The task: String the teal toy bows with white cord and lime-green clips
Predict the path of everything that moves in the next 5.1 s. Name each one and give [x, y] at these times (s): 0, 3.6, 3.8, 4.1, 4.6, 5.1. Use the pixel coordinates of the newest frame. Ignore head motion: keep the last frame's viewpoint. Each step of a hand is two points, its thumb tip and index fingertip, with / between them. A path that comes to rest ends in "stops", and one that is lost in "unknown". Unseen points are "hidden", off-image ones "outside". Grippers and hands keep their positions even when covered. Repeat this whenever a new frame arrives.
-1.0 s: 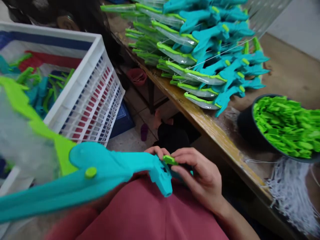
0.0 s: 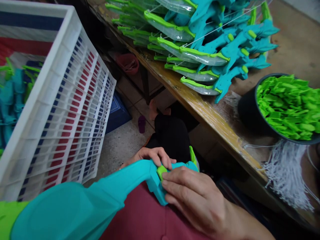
teal toy bow: [157, 177] [146, 106] [129, 90] [115, 104] [161, 136] [151, 159]
lime-green clip: [162, 173] [146, 100] [127, 87] [110, 107] [159, 137] [149, 162]
white cord: hidden hidden hidden [279, 142] [167, 154] [178, 147]
left hand: [155, 167]/[157, 166] [149, 106]/[149, 94] [123, 90]/[128, 76] [111, 95]/[134, 94] [159, 131]/[170, 135] [150, 159]/[158, 155]
right hand: [170, 201]/[157, 186] [254, 142]/[257, 149] [265, 138]/[263, 145] [251, 144]/[242, 140] [172, 178]/[168, 176] [208, 129]/[206, 127]

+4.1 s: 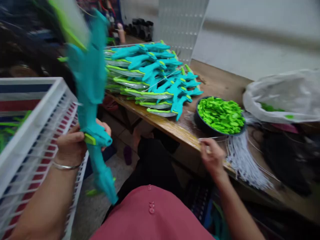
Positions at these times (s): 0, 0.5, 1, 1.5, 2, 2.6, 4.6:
teal toy bow: [94, 137] [138, 156] [134, 183] [132, 182] [130, 182] [131, 183] [154, 175]
lime-green clip: [90, 139] [136, 157] [132, 187] [129, 186] [130, 191] [131, 191] [155, 180]
white cord: [215, 138] [144, 171] [158, 164] [148, 183] [184, 157] [181, 158] hidden
left hand: [90, 131]/[108, 128] [136, 152]/[147, 153] [133, 182]/[141, 177] [130, 180]/[139, 179] [135, 185]/[134, 186] [135, 187]/[132, 189] [89, 153]/[102, 150]
right hand: [202, 144]/[199, 143] [150, 191]/[149, 192] [177, 141]/[176, 140] [176, 148]/[173, 149] [193, 139]/[190, 140] [187, 140]/[184, 142] [169, 137]/[162, 136]

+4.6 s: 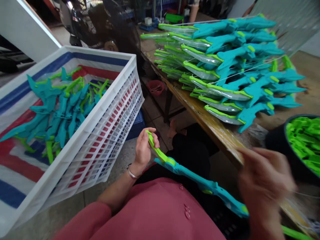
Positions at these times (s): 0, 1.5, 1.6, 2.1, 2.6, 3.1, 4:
teal toy bow: [206, 185] [190, 178] [191, 179] [193, 180] [195, 180] [163, 178] [184, 185]
white cord: hidden [143, 164] [144, 166] [145, 166] [206, 184] [216, 183] [231, 191]
left hand: [147, 131]/[154, 131] [126, 161]/[143, 163] [125, 163]/[142, 164] [126, 164]/[143, 165] [140, 147]/[150, 150] [150, 142]/[156, 145] [160, 147]/[163, 151]
right hand: [243, 154]/[233, 148] [152, 164]/[145, 169] [151, 166]/[145, 170] [154, 165]/[147, 171] [153, 159]/[144, 157] [155, 149]/[151, 150] [160, 148]/[166, 150]

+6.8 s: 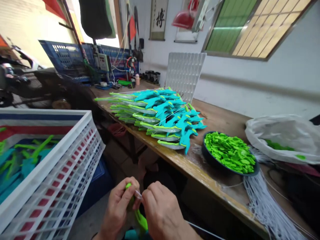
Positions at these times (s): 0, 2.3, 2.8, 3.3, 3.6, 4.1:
teal toy bow: hidden hidden hidden [52, 117] [122, 145] [152, 177]
right hand: [148, 197]/[144, 206] [208, 185]/[203, 187] [213, 145]/[215, 144] [199, 138]/[197, 138] [219, 147]/[218, 148] [190, 196]/[187, 199]

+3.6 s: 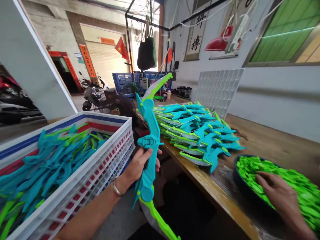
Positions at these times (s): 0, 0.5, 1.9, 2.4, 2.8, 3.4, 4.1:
teal toy bow: [150, 142] [169, 174] [174, 225] [176, 227] [178, 228] [163, 221] [149, 164]
lime-green clip: hidden [190, 192] [176, 223] [176, 228] [177, 229] hidden hidden
left hand: [153, 147]/[159, 150] [166, 185]/[170, 180] [171, 235]/[169, 230] [174, 238]/[169, 229] [175, 237]/[173, 230] [166, 220]/[162, 226] [143, 156]/[158, 159]
right hand: [255, 173]/[255, 175] [198, 194]/[194, 194] [175, 224]/[177, 213] [175, 227]/[175, 215] [178, 229]/[178, 218] [233, 190]/[232, 190] [251, 168]/[256, 176]

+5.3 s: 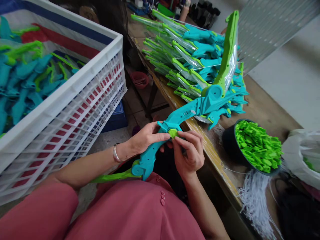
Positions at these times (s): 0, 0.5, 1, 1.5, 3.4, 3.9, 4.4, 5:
teal toy bow: [169, 129] [170, 135] [170, 142] [170, 152] [145, 158] [142, 160] [140, 161] [156, 161]
lime-green clip: [173, 133] [177, 141] [173, 147] [169, 155] [144, 161] [142, 164] [140, 165] [156, 165]
white cord: hidden hidden hidden [243, 172] [198, 172] [191, 174] [196, 171] [179, 172]
left hand: [174, 136]/[172, 134] [177, 141]/[172, 137] [174, 148]/[169, 146] [171, 156]/[167, 154] [142, 165]/[144, 162] [140, 169]/[146, 158] [137, 168]/[144, 157] [148, 167]/[151, 164]
right hand: [174, 139]/[173, 140] [176, 145]/[178, 133] [172, 149]/[173, 145] [217, 170]/[211, 165] [220, 160]/[213, 158] [218, 154]/[213, 154] [214, 150]/[208, 151] [220, 157]/[214, 156]

